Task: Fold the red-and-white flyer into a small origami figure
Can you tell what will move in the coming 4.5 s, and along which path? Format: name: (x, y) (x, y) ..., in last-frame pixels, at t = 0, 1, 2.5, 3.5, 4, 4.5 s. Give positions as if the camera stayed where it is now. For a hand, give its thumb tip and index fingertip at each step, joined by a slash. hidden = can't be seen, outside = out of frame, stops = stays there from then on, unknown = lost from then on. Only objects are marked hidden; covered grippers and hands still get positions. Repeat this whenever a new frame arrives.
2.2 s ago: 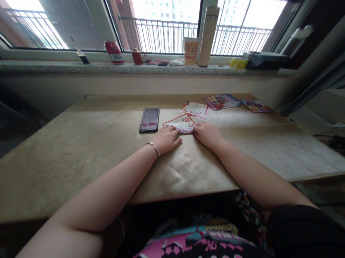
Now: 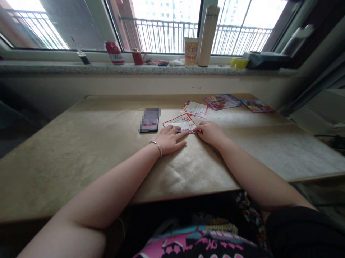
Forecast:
left hand: (187, 142)/(189, 131) (187, 143)/(189, 132) (186, 143)/(188, 131) (178, 136)/(182, 136) (174, 137)/(171, 141) (170, 136)/(169, 137)

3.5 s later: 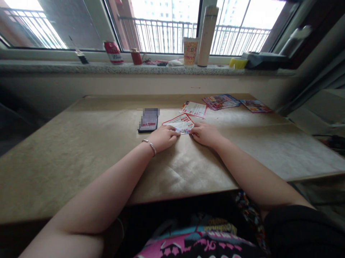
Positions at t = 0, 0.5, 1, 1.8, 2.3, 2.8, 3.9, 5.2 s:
red-and-white flyer: (180, 124) (179, 126) (178, 125) (181, 125) (183, 129) (185, 129) (183, 126) (185, 129)
left hand: (177, 136)/(181, 136) (173, 137)/(170, 141) (169, 136)/(168, 137) (179, 137)/(177, 137) (181, 136)/(180, 137) (178, 133)/(177, 135) (177, 136)/(177, 137) (179, 139)/(177, 136)
right hand: (193, 134)/(190, 135) (194, 135)/(190, 135) (192, 135)/(187, 133) (187, 134)/(186, 134) (188, 136)/(187, 137) (199, 133)/(199, 133) (189, 133)/(190, 131) (193, 135)/(194, 136)

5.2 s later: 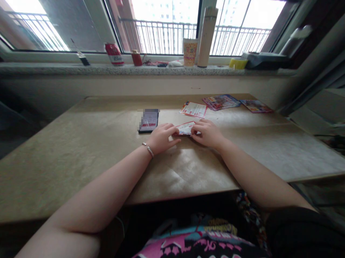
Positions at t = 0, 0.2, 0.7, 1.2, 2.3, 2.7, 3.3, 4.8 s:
red-and-white flyer: (185, 129) (184, 130) (185, 129) (184, 129) (185, 128) (185, 132) (185, 130) (192, 133)
left hand: (179, 140)/(177, 136) (180, 138)/(178, 138) (180, 139)/(176, 138) (179, 140)/(173, 139) (180, 139)/(182, 132) (184, 147)/(187, 144) (177, 139)/(176, 136) (178, 142)/(184, 137)
right hand: (193, 135)/(194, 136) (189, 137)/(190, 138) (193, 137)/(194, 137) (193, 137)/(194, 138) (190, 139)/(188, 131) (190, 140)/(192, 134) (192, 141)/(191, 138) (198, 133)/(198, 135)

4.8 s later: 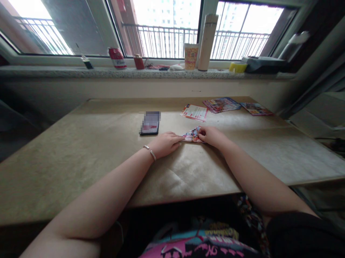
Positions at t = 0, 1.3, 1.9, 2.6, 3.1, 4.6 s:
left hand: (179, 144)/(185, 140) (184, 148)/(187, 142) (184, 148)/(185, 141) (183, 148)/(184, 142) (183, 147)/(183, 144) (177, 145)/(177, 147)
right hand: (199, 136)/(199, 137) (193, 137)/(194, 136) (193, 136)/(194, 136) (188, 138)/(191, 137) stops

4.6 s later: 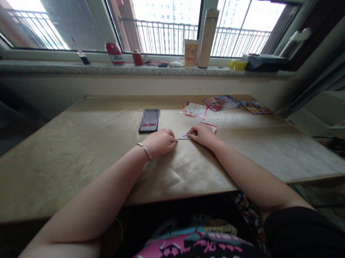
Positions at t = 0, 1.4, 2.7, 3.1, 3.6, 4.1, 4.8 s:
left hand: (176, 143)/(177, 145) (181, 149)/(186, 141) (182, 149)/(186, 143) (181, 143)/(183, 139) (181, 141)/(179, 140) (181, 139)/(180, 139) (177, 139)/(175, 139)
right hand: (188, 136)/(190, 136) (193, 136)/(187, 138) (208, 128)/(203, 129) (203, 131)/(199, 126) (190, 137)/(188, 137) (189, 137)/(187, 138) (204, 129)/(202, 130)

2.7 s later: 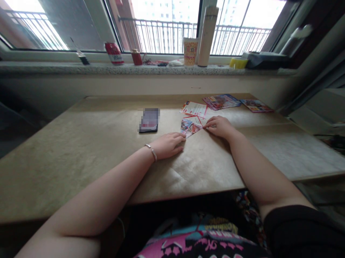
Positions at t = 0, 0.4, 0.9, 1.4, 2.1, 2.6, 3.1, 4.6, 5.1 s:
red-and-white flyer: (191, 127) (191, 128) (185, 131) (184, 133) (192, 129) (186, 130) (185, 131) (185, 138) (184, 138)
left hand: (182, 149)/(186, 142) (181, 143)/(183, 138) (181, 140)/(179, 139) (181, 139)/(180, 139) (177, 138)/(175, 138) (179, 137)/(176, 136) (178, 139)/(175, 140) (180, 145)/(184, 138) (181, 146)/(183, 135)
right hand: (209, 127)/(203, 128) (203, 130)/(199, 125) (190, 136)/(188, 136) (189, 136)/(187, 137) (204, 128)/(202, 129) (195, 132)/(193, 133) (193, 133)/(191, 134) (194, 133)/(190, 131) (195, 130)/(193, 132)

